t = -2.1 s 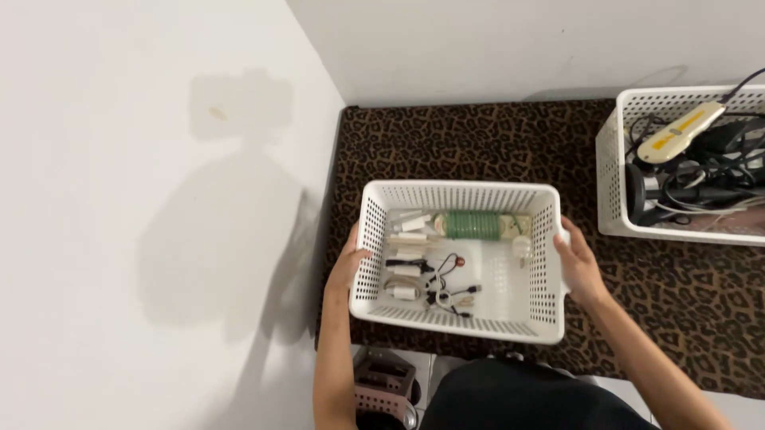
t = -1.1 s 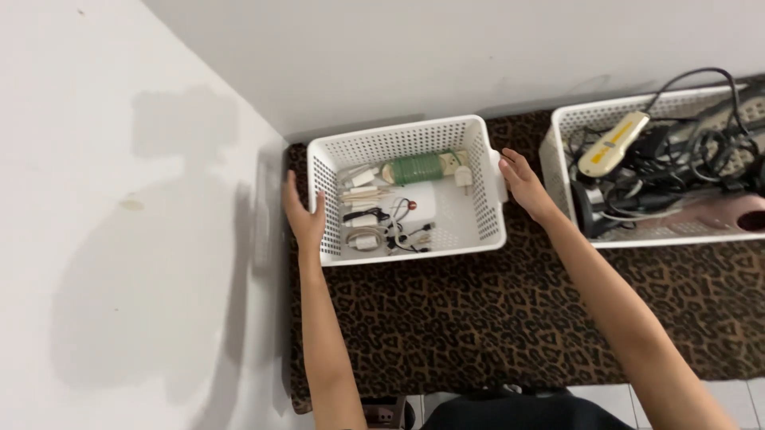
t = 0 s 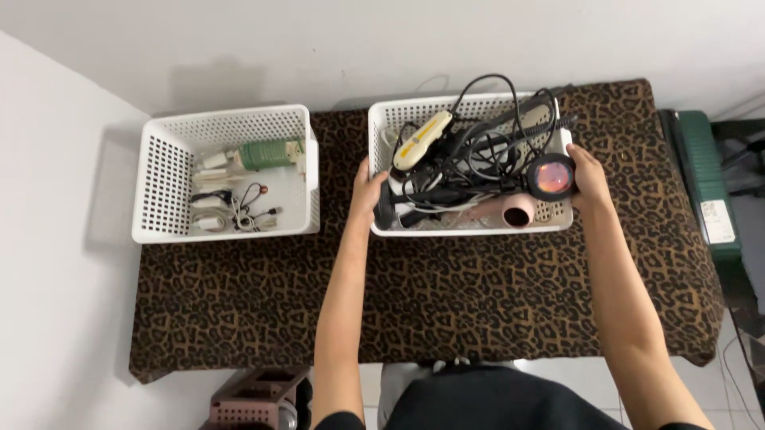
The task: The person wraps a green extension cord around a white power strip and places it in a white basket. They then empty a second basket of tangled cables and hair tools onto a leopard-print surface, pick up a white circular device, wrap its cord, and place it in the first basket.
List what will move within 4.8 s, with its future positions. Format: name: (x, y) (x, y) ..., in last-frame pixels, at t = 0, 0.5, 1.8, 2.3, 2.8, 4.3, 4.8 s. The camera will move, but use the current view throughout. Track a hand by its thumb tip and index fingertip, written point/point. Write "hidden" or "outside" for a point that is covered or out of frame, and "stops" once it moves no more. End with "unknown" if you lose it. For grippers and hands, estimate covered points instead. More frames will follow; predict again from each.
large white perforated basket: (470, 165) (471, 160) (479, 164) (484, 178) (484, 183) (484, 195) (486, 204)
cream and yellow hair clipper: (422, 141) (424, 137) (433, 151) (435, 183) (435, 205) (438, 240) (442, 248)
pink hair dryer: (512, 211) (515, 204) (516, 226) (513, 250) (508, 259) hidden hidden
black sunset lamp on stand: (466, 192) (468, 189) (470, 202) (473, 221) (471, 230) hidden hidden
black hair styling tools with tangled cords: (493, 146) (497, 142) (510, 150) (515, 173) (512, 195) (521, 230) (517, 237)
left hand: (385, 174)/(378, 159) (384, 171)/(377, 149) (402, 189)/(365, 168) (409, 215)/(364, 191) (402, 222)/(365, 202) (434, 257)/(402, 243) (447, 264)/(471, 215)
right hand: (571, 145)/(560, 144) (573, 136)/(560, 136) (596, 163)/(581, 170) (599, 196)/(579, 204) (594, 216)/(577, 204) (567, 237)/(537, 229) (564, 288)/(573, 289)

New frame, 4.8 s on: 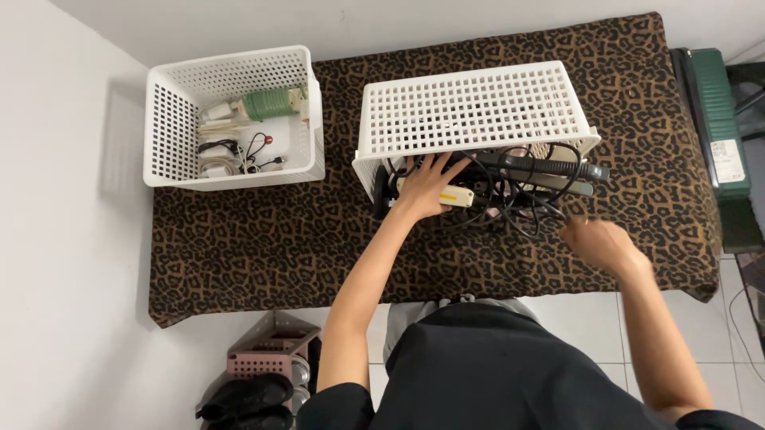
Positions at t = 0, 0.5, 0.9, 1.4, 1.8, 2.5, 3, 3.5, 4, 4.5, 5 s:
large white perforated basket: (475, 131) (475, 131) (475, 131) (475, 131) (475, 131) (479, 133) (488, 137) (490, 159) (487, 181) (487, 195) (481, 194)
cream and yellow hair clipper: (440, 193) (437, 202) (436, 229) (430, 229) (432, 233) (436, 240) stops
black hair styling tools with tangled cords: (514, 177) (503, 191) (495, 213) (490, 220) (488, 223) (506, 213) stops
left hand: (446, 210)/(469, 159) (437, 198)/(473, 174) (441, 217)/(464, 209) (444, 243)/(455, 219) (438, 253)/(448, 224) (359, 112)/(382, 116) (383, 122)/(395, 128) (388, 162)/(380, 141) (392, 206)/(374, 153) (384, 236)/(378, 182) (376, 219)/(381, 184)
right hand: (563, 229)/(572, 231) (494, 197)/(495, 154) (488, 223)/(481, 197) (494, 232)/(473, 202) (495, 240)/(476, 215) (588, 83)/(552, 94) (596, 100)/(561, 106) (601, 135)/(568, 138) (606, 179)/(564, 170) (598, 191)/(570, 183) (559, 214)/(547, 219)

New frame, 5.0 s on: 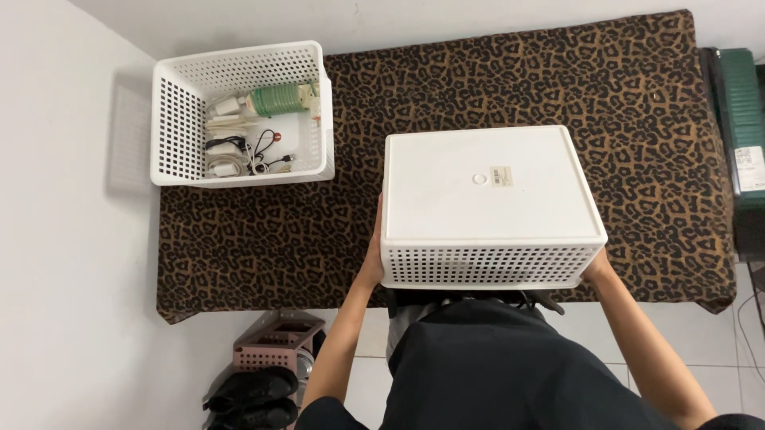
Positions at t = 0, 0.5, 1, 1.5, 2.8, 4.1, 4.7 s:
large white perforated basket: (489, 207) (495, 195) (496, 177) (482, 114) (467, 71) (463, 84) (460, 78)
left hand: (378, 234)/(385, 195) (371, 228)/(380, 187) (365, 161)/(404, 151) (359, 82)/(390, 91) (368, 82)/(355, 65) (378, 97)/(349, 62) (367, 128)/(358, 71)
right hand: (571, 226)/(557, 231) (593, 207)/(573, 210) (622, 135)/(571, 143) (633, 120)/(582, 98) (576, 20)/(580, 34) (495, 74)/(507, 48) (438, 135)/(440, 95)

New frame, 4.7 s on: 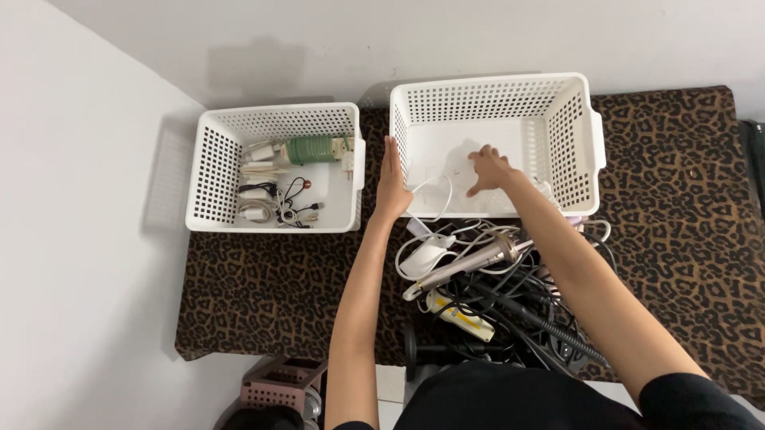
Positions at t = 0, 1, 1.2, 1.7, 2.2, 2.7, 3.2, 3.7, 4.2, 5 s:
pink hair dryer: (563, 265) (563, 265) (563, 265) (570, 252) (586, 254) (615, 259) stops
lilac and white curling iron: (496, 252) (498, 255) (497, 257) (498, 263) (432, 265) (426, 276) (419, 273) (404, 285) (369, 308) (370, 311)
white round device with cord: (426, 256) (426, 256) (426, 256) (418, 274) (422, 273) (414, 269) (430, 261) (430, 261) (430, 261) (420, 275)
clear acrylic plate with hearts: (469, 191) (638, 286) (627, 291) (642, 319) stops
left hand: (397, 188)/(393, 136) (489, 293)/(486, 252) (482, 288)/(484, 248) (482, 293)/(486, 260) (414, 290)/(419, 264) (416, 295)/(414, 269) (403, 295)/(406, 270) (391, 302)/(392, 276) (343, 312)/(360, 299) (371, 303)/(377, 288)
right hand: (467, 196)/(470, 157) (668, 274)/(663, 273) (649, 290)/(684, 290) (552, 280)/(596, 253) (562, 250)/(619, 234) (597, 269)/(644, 247) (542, 222)/(535, 211) (501, 266)/(503, 227) (534, 268)/(524, 259) (436, 294)/(409, 280)

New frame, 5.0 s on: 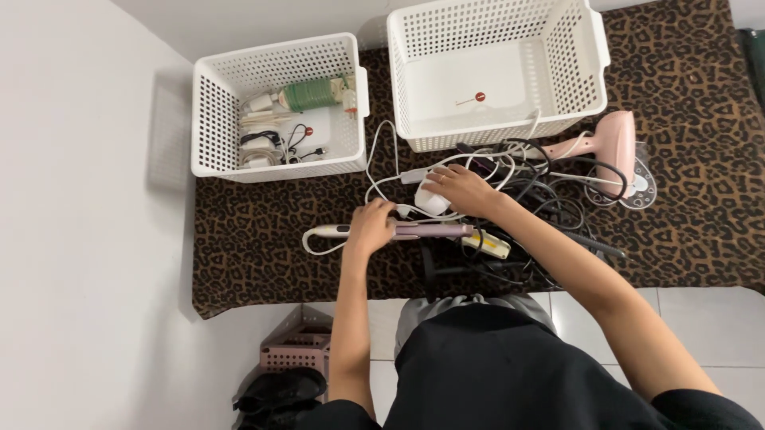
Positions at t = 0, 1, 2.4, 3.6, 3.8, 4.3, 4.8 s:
lilac and white curling iron: (390, 231) (408, 232) stops
white round device with cord: (434, 195) (587, 116) (613, 126) (526, 171) (513, 165) (517, 164) (421, 109)
left hand: (391, 221)/(395, 208) (504, 162)/(512, 155) (514, 175)/(487, 141) (507, 144)/(502, 134) (542, 180)/(536, 165) (524, 184)/(530, 129) (419, 115)/(393, 97)
right hand: (454, 199)/(428, 188) (624, 103)/(596, 104) (658, 127)/(631, 95) (541, 195)/(558, 156) (527, 183)/(549, 151) (523, 183)/(560, 153) (609, 190)/(579, 180)

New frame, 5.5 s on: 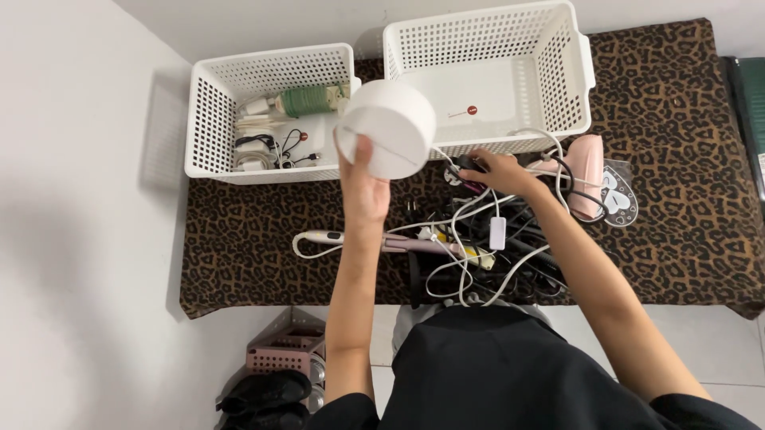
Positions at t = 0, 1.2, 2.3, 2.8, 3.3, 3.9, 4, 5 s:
white round device with cord: (386, 128) (289, 142) (318, 60) (414, 177) (426, 195) (450, 180) (476, 192) (498, 166)
clear acrylic plate with hearts: (617, 195) (617, 195) (617, 195) (617, 195) (617, 195) (617, 195) (617, 195) (645, 191)
left hand: (365, 143)/(354, 109) (265, 155)/(279, 119) (293, 82)/(303, 40) (408, 167)/(415, 141) (414, 183)/(447, 161) (434, 179)/(451, 143) (471, 178)/(474, 156) (487, 160)/(472, 150)
right hand: (463, 176)/(475, 157) (523, 167)/(515, 169) (481, 206)/(479, 207) (485, 150)/(489, 146) (465, 134)/(475, 139) (548, 157)/(539, 158) (599, 149)/(596, 145) (618, 196)/(646, 193)

